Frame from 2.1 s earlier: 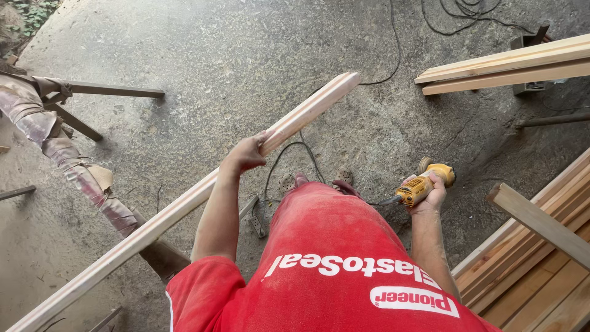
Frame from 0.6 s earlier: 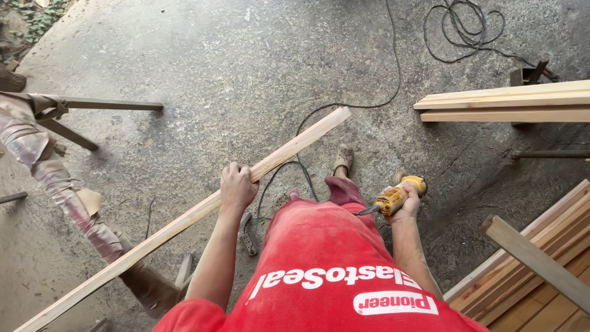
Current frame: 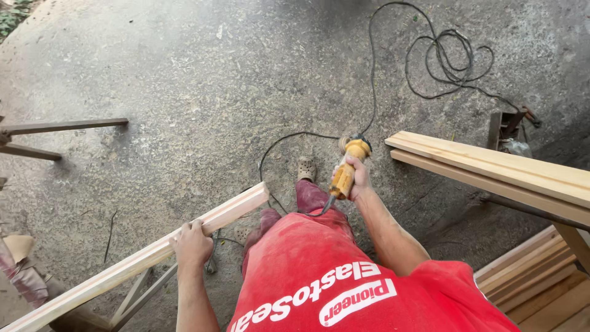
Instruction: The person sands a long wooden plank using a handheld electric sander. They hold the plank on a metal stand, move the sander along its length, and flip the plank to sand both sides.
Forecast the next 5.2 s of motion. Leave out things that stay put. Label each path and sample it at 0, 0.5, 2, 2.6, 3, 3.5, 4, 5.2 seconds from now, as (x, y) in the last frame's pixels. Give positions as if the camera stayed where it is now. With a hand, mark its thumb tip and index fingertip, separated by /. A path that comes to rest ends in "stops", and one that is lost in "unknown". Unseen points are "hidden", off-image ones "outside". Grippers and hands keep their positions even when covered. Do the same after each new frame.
long pale wooden plank: (134, 264) (151, 255) (205, 223) (238, 283) (239, 277) (237, 280) (244, 301) (247, 304)
yellow corded electric sander: (348, 168) (365, 155) (285, 67) (274, 91) (270, 108) (267, 122) (258, 145) (227, 197)
left hand: (203, 237)/(199, 221) (225, 226)/(204, 211) (257, 191)/(242, 220) (310, 252)/(294, 275) (296, 245)/(292, 272) (297, 249)/(298, 269) (312, 282)/(312, 298) (315, 275)/(294, 315)
right hand: (349, 157)/(339, 163) (366, 144)/(359, 148) (275, 64)/(277, 75) (262, 91)/(268, 100) (259, 108)/(265, 117) (256, 123)/(263, 131) (248, 146)/(256, 152) (226, 201)/(228, 203)

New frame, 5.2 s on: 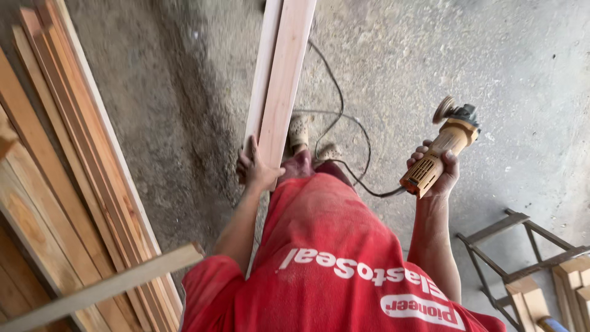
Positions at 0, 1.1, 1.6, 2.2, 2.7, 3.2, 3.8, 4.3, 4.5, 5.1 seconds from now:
long pale wooden plank: (278, 78) (218, 4) outside outside outside outside outside outside outside outside
yellow corded electric sander: (444, 149) (372, 153) (335, 116) (298, 63) (255, 10) outside outside outside outside outside
left hand: (283, 169)/(249, 132) (177, 124)/(157, 78) (114, 76)/(101, 20) (73, 38)/outside (50, 2)/outside outside outside outside outside outside
right hand: (446, 150)/(428, 139) (372, 153)/(365, 143) (330, 112)/(330, 108) (296, 53)/(296, 55) outside/(256, 8) outside outside outside outside outside

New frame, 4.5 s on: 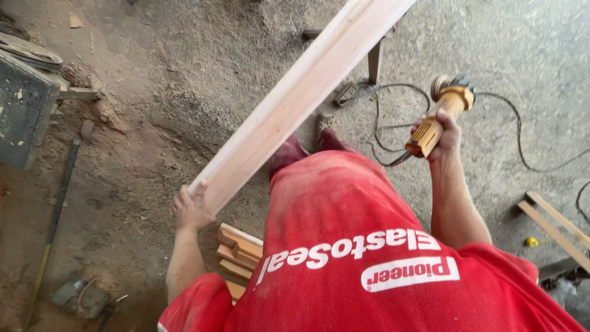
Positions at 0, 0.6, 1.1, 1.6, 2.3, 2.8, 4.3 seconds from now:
long pale wooden plank: (300, 94) (257, 24) outside outside outside outside outside
yellow corded electric sander: (441, 117) (381, 98) (362, 69) (307, 42) (296, 54) (293, 20) outside
left hand: (215, 219)/(205, 180) (107, 126)/(109, 72) (54, 33)/outside outside outside outside outside
right hand: (440, 113)/(432, 113) (380, 93)/(373, 92) (363, 65)/(355, 65) (313, 32)/(313, 32) (304, 50)/(299, 46) (300, 15)/(299, 15) outside

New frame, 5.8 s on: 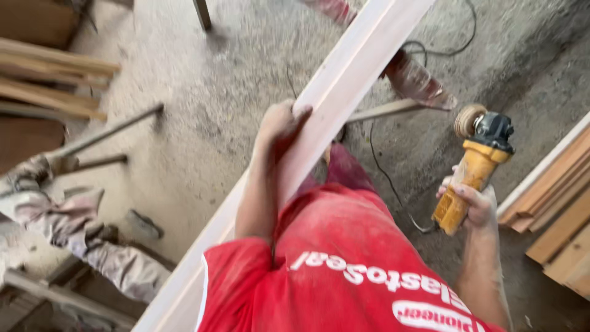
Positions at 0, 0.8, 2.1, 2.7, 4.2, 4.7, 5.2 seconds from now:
long pale wooden plank: (309, 129) (258, 161) (370, 44) (394, 6) (352, 105) (288, 170) (301, 188)
yellow corded electric sander: (474, 171) (461, 185) (526, 154) (510, 156) (481, 135) (451, 198) (452, 233)
left hand: (309, 114)/(300, 117) (295, 103)/(280, 110) outside outside (309, 175)/(276, 142) (270, 197)/(260, 192) (287, 214)/(281, 207)
right hand: (461, 196)/(457, 174) (445, 206)/(446, 183) (510, 165)/(504, 153) (493, 169)/(490, 162) (475, 157)/(461, 141) (443, 215)/(435, 197) (440, 248)/(434, 237)

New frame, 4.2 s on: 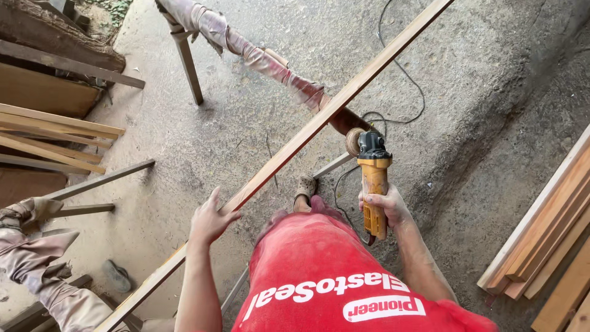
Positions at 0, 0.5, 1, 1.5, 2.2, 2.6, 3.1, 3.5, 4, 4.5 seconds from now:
long pale wooden plank: (281, 159) (243, 186) (259, 192) (258, 167) (239, 170) (235, 181) (228, 187) (216, 207) (210, 212) (218, 207)
yellow corded electric sander: (373, 182) (354, 236) (365, 273) (380, 248) (426, 225) (415, 230) (385, 260) (374, 299) (378, 310) (373, 263)
left hand: (241, 217)/(216, 187) (212, 238)/(204, 233) (226, 255)/(221, 247) (220, 253)/(213, 239) (233, 271)/(200, 262) (233, 275)/(203, 265) (203, 312)/(171, 301) (197, 320)/(169, 308) (190, 329)/(154, 325) outside
right hand: (367, 199)/(363, 187) (347, 252)/(346, 236) (355, 288)/(353, 279) (372, 265)/(373, 248) (422, 242)/(418, 227) (412, 248)/(407, 238) (380, 279)/(379, 264) (368, 319)/(369, 301) (371, 327)/(371, 311) (368, 282)/(364, 270)

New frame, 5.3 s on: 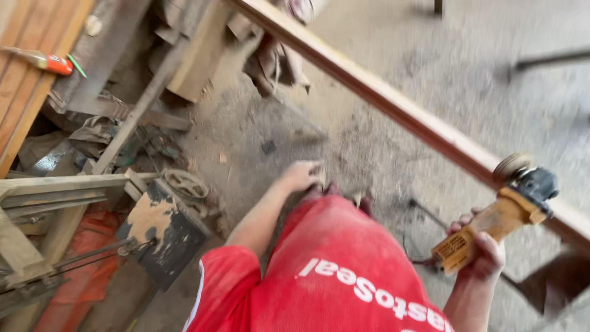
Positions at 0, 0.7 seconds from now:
yellow corded electric sander: (498, 217) (388, 78)
left hand: (319, 172)/(320, 156) (317, 121)/(335, 84)
right hand: (481, 230)/(477, 207) (374, 94)/(377, 81)

